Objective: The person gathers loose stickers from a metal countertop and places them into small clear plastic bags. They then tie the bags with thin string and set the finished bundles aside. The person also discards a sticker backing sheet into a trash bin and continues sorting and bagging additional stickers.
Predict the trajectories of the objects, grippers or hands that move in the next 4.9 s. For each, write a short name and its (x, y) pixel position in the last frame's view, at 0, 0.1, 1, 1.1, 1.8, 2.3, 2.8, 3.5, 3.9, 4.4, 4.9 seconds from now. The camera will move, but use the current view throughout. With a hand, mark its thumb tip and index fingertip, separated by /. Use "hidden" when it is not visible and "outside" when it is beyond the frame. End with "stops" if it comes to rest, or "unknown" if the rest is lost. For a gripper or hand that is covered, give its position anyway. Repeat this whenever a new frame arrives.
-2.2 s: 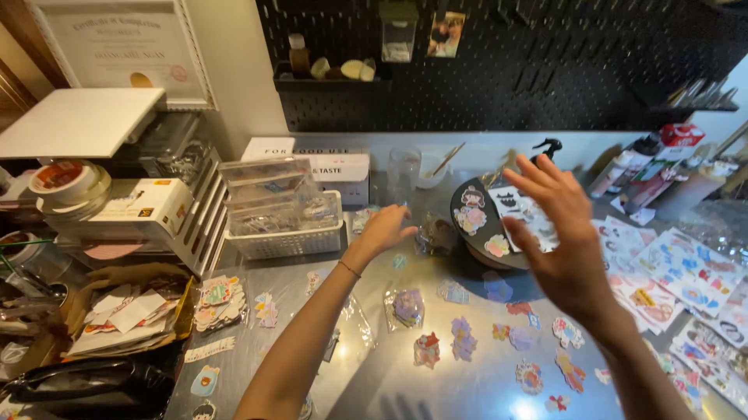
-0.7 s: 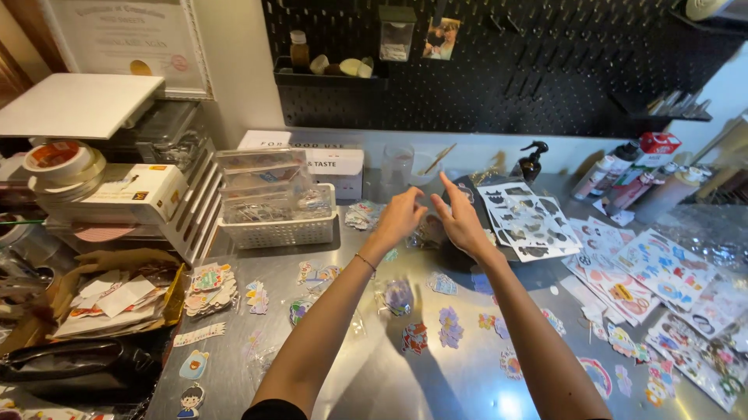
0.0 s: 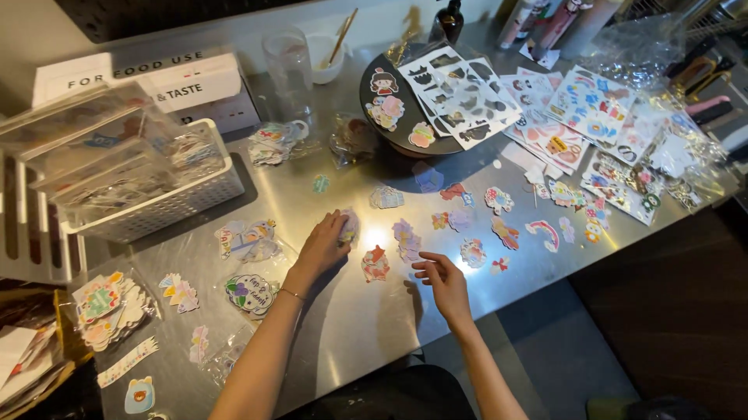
clear bag of purple stickers: (347, 226) (345, 219) (437, 258) (468, 244) (496, 239) (419, 281) (392, 318) (405, 300) (422, 293) (355, 313) (368, 322)
long purple sticker cluster: (407, 240) (407, 240) (407, 240) (407, 240) (407, 240) (407, 240) (407, 240) (407, 240) (407, 240) (404, 232) (423, 297)
left hand: (348, 247)/(347, 218) (339, 229)/(341, 214) (405, 299)/(399, 281) (437, 292)/(407, 265) (429, 274)/(420, 261) (380, 299)/(371, 287) (374, 318)/(356, 304) (376, 315)/(354, 312) (361, 310)/(400, 296) (332, 331)/(334, 309) (344, 330)/(353, 309)
right hand: (427, 263)/(420, 254) (420, 265)/(411, 257) (424, 286)/(408, 269) (431, 283)/(424, 263) (456, 286)/(442, 270) (448, 252)/(433, 249) (419, 278)/(423, 251) (421, 275)/(428, 271) (447, 311)/(457, 313) (403, 253)/(397, 230) (420, 307)/(418, 286)

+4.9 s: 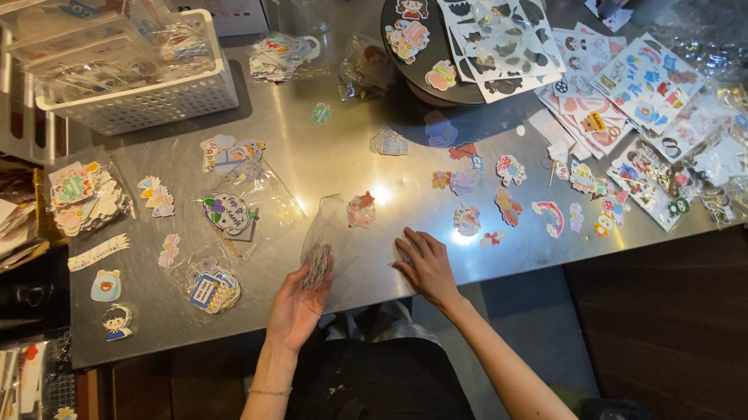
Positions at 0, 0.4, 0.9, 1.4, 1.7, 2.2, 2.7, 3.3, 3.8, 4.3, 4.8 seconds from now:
clear bag of purple stickers: (318, 262) (324, 271) (384, 257) (389, 243) (364, 224) (375, 228) (380, 235) (379, 230) (383, 232) (397, 232) (330, 225)
long purple sticker cluster: (400, 254) (406, 249) (418, 240) (413, 217) (495, 221) (443, 245) (417, 255) (412, 244) (407, 239) hidden hidden
left hand: (308, 268)/(323, 251) (315, 279)/(331, 262) (359, 265)/(383, 248) (390, 252)/(397, 232) (371, 232)/(364, 199) (380, 235)/(367, 202) (375, 227)/(372, 212) (381, 226)/(374, 211) (393, 231)/(380, 213) (413, 238)/(396, 216) (328, 245)/(333, 210)
right hand: (394, 263)/(398, 242) (423, 292)/(409, 288) (428, 246)/(416, 247) (414, 219)/(414, 203) (504, 223)/(513, 197) (444, 247)/(453, 226) (425, 256)/(420, 249) (418, 243)/(416, 239) (421, 235)/(412, 231) (427, 239)/(419, 231) (444, 194)/(465, 168)

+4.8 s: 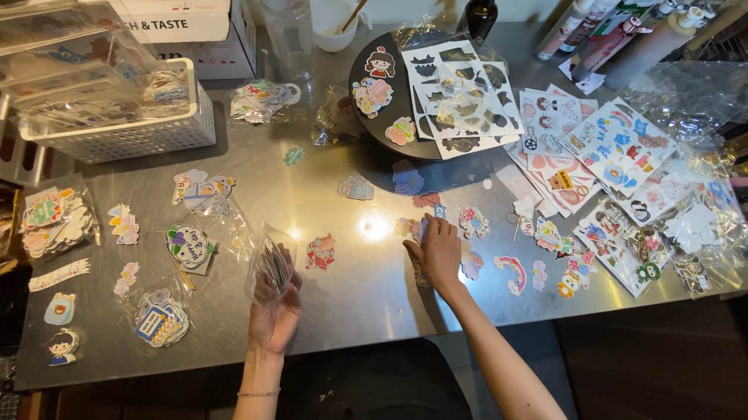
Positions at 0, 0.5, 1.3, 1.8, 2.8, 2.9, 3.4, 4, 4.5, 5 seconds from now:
clear bag of purple stickers: (272, 268) (263, 282) (258, 285) (300, 326) (291, 273) (293, 272) (309, 274) (316, 274) (323, 277) (313, 270)
small lavender sticker: (428, 228) (419, 234) (342, 316) (338, 332) (387, 291) (381, 287) (353, 291) (357, 285) (347, 281) (337, 278)
left hand: (265, 289)/(280, 252) (251, 293)/(269, 264) (241, 299)/(262, 275) (284, 325)/(315, 303) (297, 284)/(300, 262) (302, 284)/(306, 251) (318, 279)/(316, 270) (321, 270)/(324, 265) (317, 267)/(322, 268) (325, 264)/(316, 263)
right hand: (405, 241)/(428, 216) (430, 246)/(424, 232) (339, 331)/(342, 311) (345, 336)/(335, 328) (389, 292)/(388, 268) (382, 290)/(384, 264) (350, 291)/(358, 274) (358, 283)/(364, 276) (348, 281)/(352, 272) (341, 281)/(355, 268)

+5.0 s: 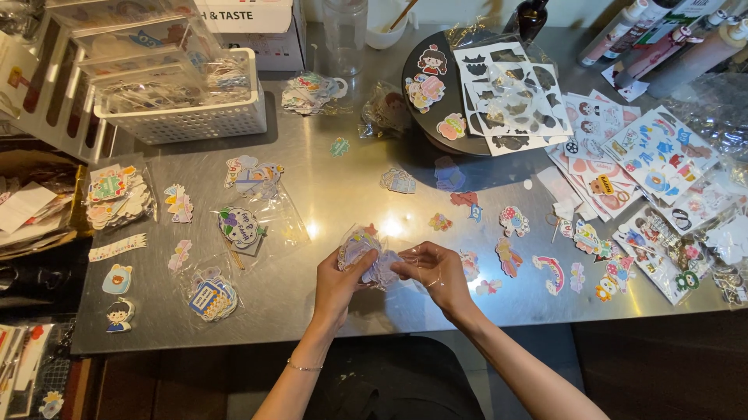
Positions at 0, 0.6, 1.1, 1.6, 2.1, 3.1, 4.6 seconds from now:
clear bag of purple stickers: (365, 257) (367, 258) (365, 254) (377, 303) (361, 300) (425, 281) (227, 268)
left hand: (378, 250)/(367, 250) (379, 255)/(369, 252) (345, 253)/(363, 247) (371, 277)/(391, 281) (359, 293)/(361, 280) (402, 270)/(402, 271) (206, 297)/(200, 302)
right hand: (391, 269)/(403, 257) (393, 261)/(393, 255) (386, 250)/(382, 250) (398, 250)/(396, 260) (452, 258)/(457, 234) (450, 255)/(416, 266) (248, 277)/(254, 279)

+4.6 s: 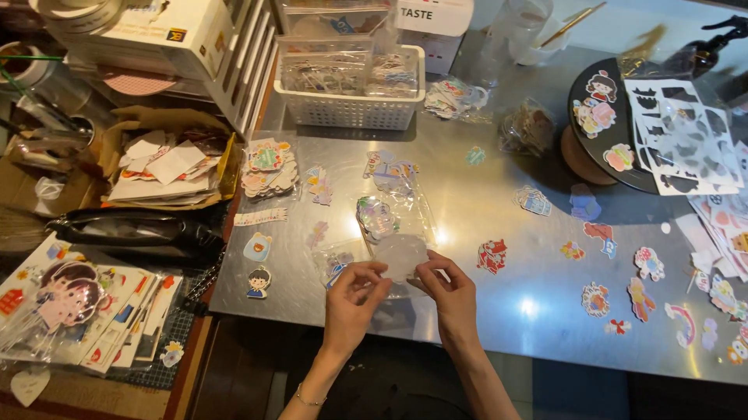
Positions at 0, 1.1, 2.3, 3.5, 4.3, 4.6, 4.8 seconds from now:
clear bag of purple stickers: (401, 257) (467, 285) (502, 198) stops
blue bear sticker: (257, 246) (257, 246) (250, 242) (337, 269) hidden hidden hidden
clear bag of blue stickers: (337, 267) (337, 267) (337, 267) (338, 278) (386, 218) (396, 227) (405, 217)
left hand: (387, 282)/(379, 285) (466, 279)/(443, 267) (265, 242)/(229, 244) (332, 242)/(335, 241) (394, 193)/(390, 193) (407, 199)/(403, 199) (420, 191)/(418, 190)
right hand: (419, 269)/(421, 272) (499, 278)/(503, 264) (458, 226)/(454, 224) (343, 273)/(349, 274) (402, 215)/(392, 215) (415, 217)/(401, 220) (432, 219)/(409, 215)

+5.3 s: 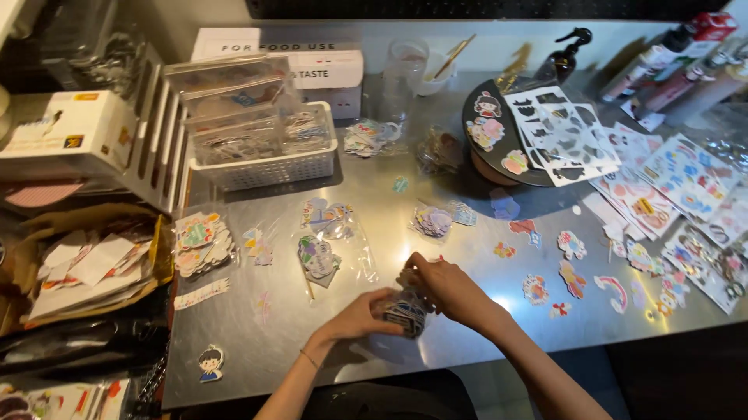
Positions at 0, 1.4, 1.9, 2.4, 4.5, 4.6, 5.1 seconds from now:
clear bag of blue stickers: (404, 310) (462, 248) (446, 297) (431, 299) (397, 187) stops
left hand: (405, 334)/(409, 300) (477, 266)/(470, 235) (452, 294)/(441, 277) (420, 273)/(424, 279) unknown
right hand: (420, 283)/(414, 273) (490, 231)/(485, 230) (486, 256)/(469, 236) (454, 272)/(441, 258) (639, 247)/(639, 239) (635, 245)/(634, 237) (570, 240)/(563, 239)

